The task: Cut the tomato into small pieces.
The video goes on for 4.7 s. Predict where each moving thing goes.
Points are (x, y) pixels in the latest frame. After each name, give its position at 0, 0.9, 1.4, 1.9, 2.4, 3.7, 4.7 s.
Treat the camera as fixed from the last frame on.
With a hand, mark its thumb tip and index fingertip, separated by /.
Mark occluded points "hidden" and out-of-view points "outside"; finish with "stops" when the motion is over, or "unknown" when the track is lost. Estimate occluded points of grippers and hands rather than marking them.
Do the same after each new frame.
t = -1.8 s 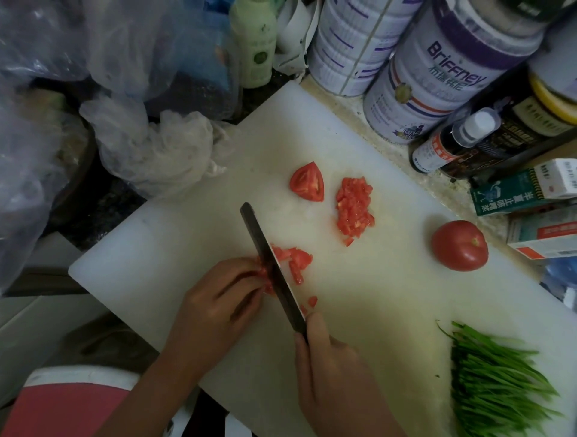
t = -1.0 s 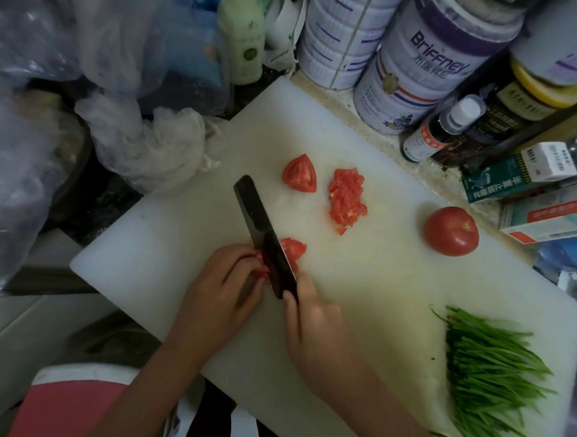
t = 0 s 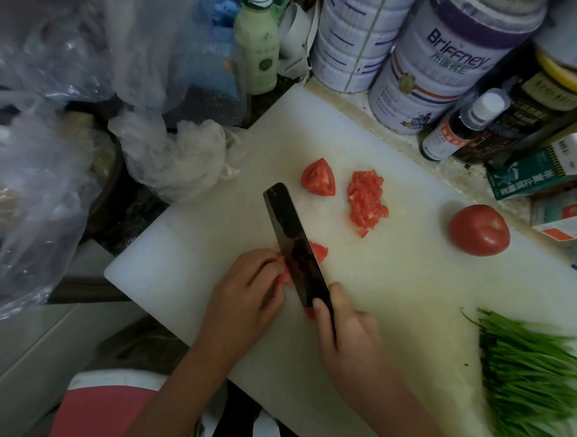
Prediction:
black kitchen knife: (297, 245) (312, 247) (298, 247) (286, 249) (274, 245) (299, 244) (278, 262)
chopped tomato pieces: (290, 266) (281, 269) (282, 267) (300, 260) (300, 257) (279, 269) (298, 259)
left hand: (278, 275)/(278, 269) (283, 283)/(277, 258) (277, 274)/(270, 262) (276, 273)/(274, 264) (276, 274)/(274, 267) (272, 279)/(270, 268) (269, 279)/(271, 273)
right hand: (313, 306)/(317, 305) (336, 315)/(339, 322) (320, 315)/(323, 316) (308, 318)/(317, 319) (298, 302)/(298, 284) (333, 321)/(327, 308) (296, 316)/(299, 307)

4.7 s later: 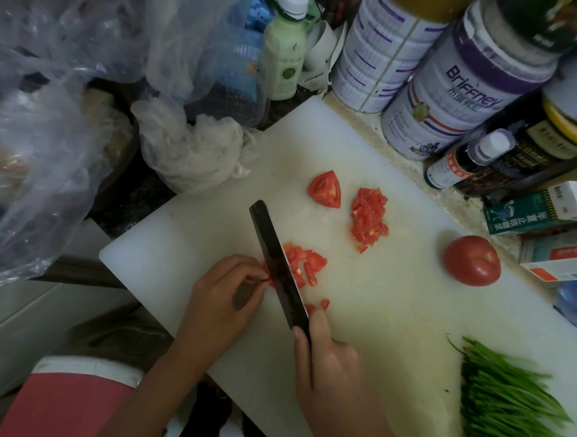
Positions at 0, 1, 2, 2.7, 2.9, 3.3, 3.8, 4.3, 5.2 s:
black kitchen knife: (279, 266) (278, 251) (349, 297) (338, 271) (329, 262) (336, 277) (364, 310) (374, 304) (338, 315)
chopped tomato pieces: (298, 266) (305, 263) (296, 269) (304, 268) (302, 268) (300, 270) (301, 269) (311, 281) hidden
left hand: (266, 282)/(268, 276) (262, 270)/(266, 258) (282, 273)/(284, 258) (313, 259)/(306, 255) (311, 258)/(303, 255) (298, 254)/(301, 254) (297, 258)/(299, 233) (308, 259)/(318, 257) (325, 268)/(327, 247)
right hand: (292, 322)/(293, 314) (293, 299)/(298, 278) (358, 366)/(361, 369) (343, 327)/(343, 329) (339, 316)/(338, 320) (347, 334)/(348, 338) (368, 377)/(368, 370) (363, 361)/(355, 379) (320, 371)/(305, 374)

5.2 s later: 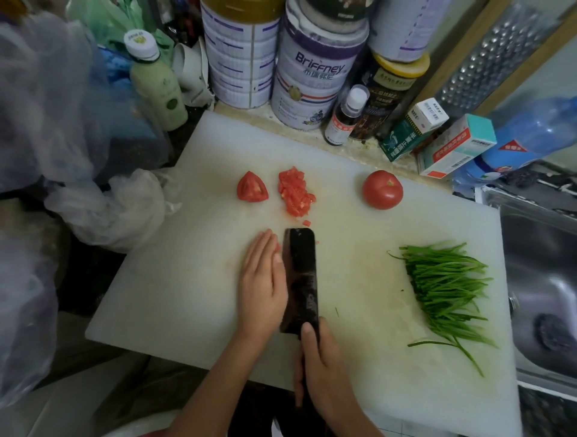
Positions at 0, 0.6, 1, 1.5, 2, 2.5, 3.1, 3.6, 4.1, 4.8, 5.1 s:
black kitchen knife: (301, 279) (296, 269) (325, 231) (330, 182) (350, 169) (347, 201) (244, 294) (313, 244) (297, 272) (316, 217) (319, 215)
chopped tomato pieces: hidden hidden hidden hidden (306, 180) (301, 191) (301, 191) (301, 191) (301, 191) (305, 188) (299, 191)
left hand: (275, 251)/(272, 233) (283, 244)/(281, 225) (308, 205)/(306, 190) (309, 167)/(302, 156) (305, 176)/(298, 171) (284, 201)/(278, 190) (204, 300)/(190, 277) (211, 301)/(198, 282) (224, 296)/(208, 288) (248, 279)/(226, 277) (250, 273)/(230, 269)
right hand: (304, 325)/(295, 333) (296, 310)/(287, 323) (327, 265)/(316, 278) (337, 210)/(331, 220) (363, 199)/(364, 215) (373, 236)/(369, 248) (280, 318)/(289, 333) (344, 270)/(342, 273) (339, 288)/(345, 297) (359, 223)/(359, 226) (358, 220)/(357, 222)

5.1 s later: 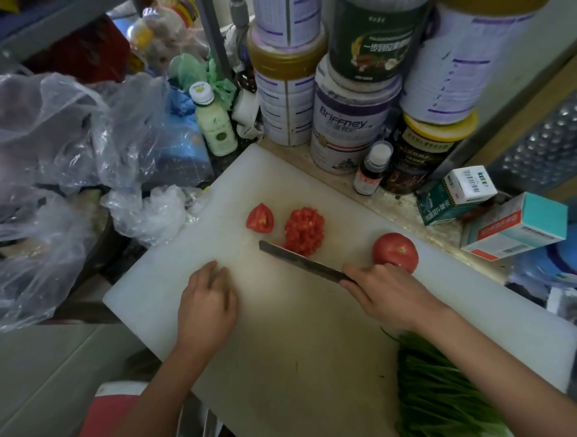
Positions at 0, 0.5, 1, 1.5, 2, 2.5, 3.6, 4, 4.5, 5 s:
black kitchen knife: (303, 262) (333, 243) (315, 232) (284, 249) (256, 263) (254, 270) (258, 254) (257, 251) (255, 254) (254, 263)
red tomato wedge: (260, 219) (261, 221) (260, 219) (250, 253) (243, 261) (245, 261) (243, 265) stops
left hand: (229, 295)/(221, 285) (260, 251)/(256, 212) (268, 235)/(268, 206) (254, 270)/(261, 238) (251, 279)/(252, 246) (252, 273)/(253, 250) (250, 278)/(251, 255) (246, 281)/(244, 261) (243, 284)/(244, 251) (244, 278)/(248, 254)
right hand: (339, 281)/(345, 282) (356, 282)/(358, 291) (332, 270)/(335, 279) (295, 299)/(290, 304) (258, 317)/(263, 308) (240, 306)/(261, 315) (261, 292)/(265, 296) (253, 296)/(262, 294) (256, 305)/(264, 308) (256, 309)/(257, 312)

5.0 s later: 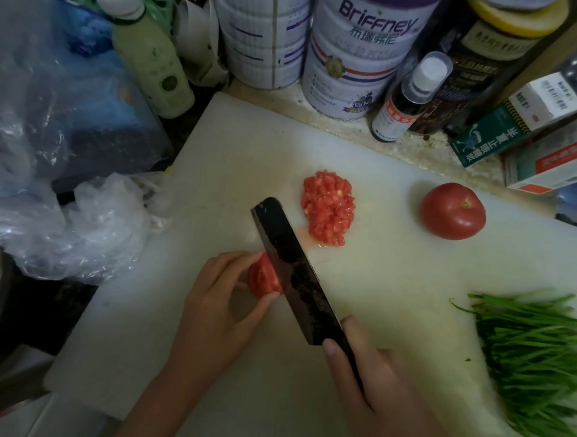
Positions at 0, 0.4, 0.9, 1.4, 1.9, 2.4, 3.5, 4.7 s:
black kitchen knife: (294, 271) (281, 251) (273, 251) (265, 251) (271, 248) (313, 272) (294, 295) (290, 296)
red tomato wedge: (263, 277) (264, 273) (267, 272) (267, 275) (262, 280) (267, 284) stops
left hand: (274, 291)/(264, 255) (274, 287)/(262, 255) (273, 290)/(262, 255) (273, 292)/(261, 259) (270, 296)/(262, 265) (273, 303)/(264, 267) (271, 304)/(261, 271) (272, 302)/(260, 273)
right hand: (323, 342)/(325, 346) (297, 314)/(310, 322) (289, 326)/(297, 305) (287, 339)/(291, 304) (290, 314)/(292, 292) (340, 353)/(347, 358) (321, 381)/(326, 365) outside/(331, 346)

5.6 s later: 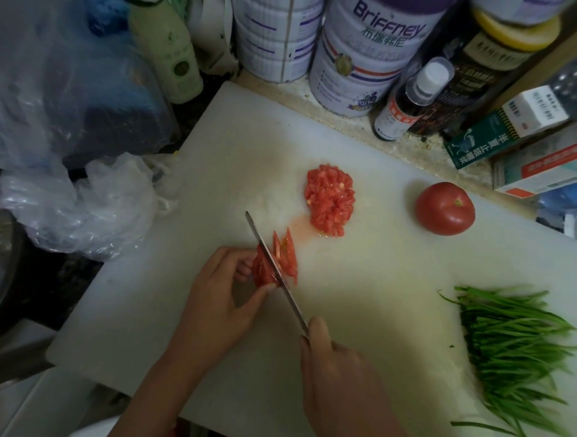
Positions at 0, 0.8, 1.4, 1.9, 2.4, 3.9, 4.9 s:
black kitchen knife: (277, 272) (279, 242) (291, 259) (288, 259) (282, 263) (265, 239) (293, 274)
left hand: (274, 286)/(264, 258) (271, 290)/(261, 263) (269, 285)/(265, 250) (267, 284)/(263, 251) (265, 284)/(262, 250) (262, 285)/(260, 252) (253, 269)/(264, 269)
right hand: (294, 350)/(306, 311) (294, 296)/(300, 297) (319, 339)/(323, 333) (313, 336)/(320, 336) (310, 355)/(311, 337) (284, 291)/(287, 283) (318, 331)/(327, 335)

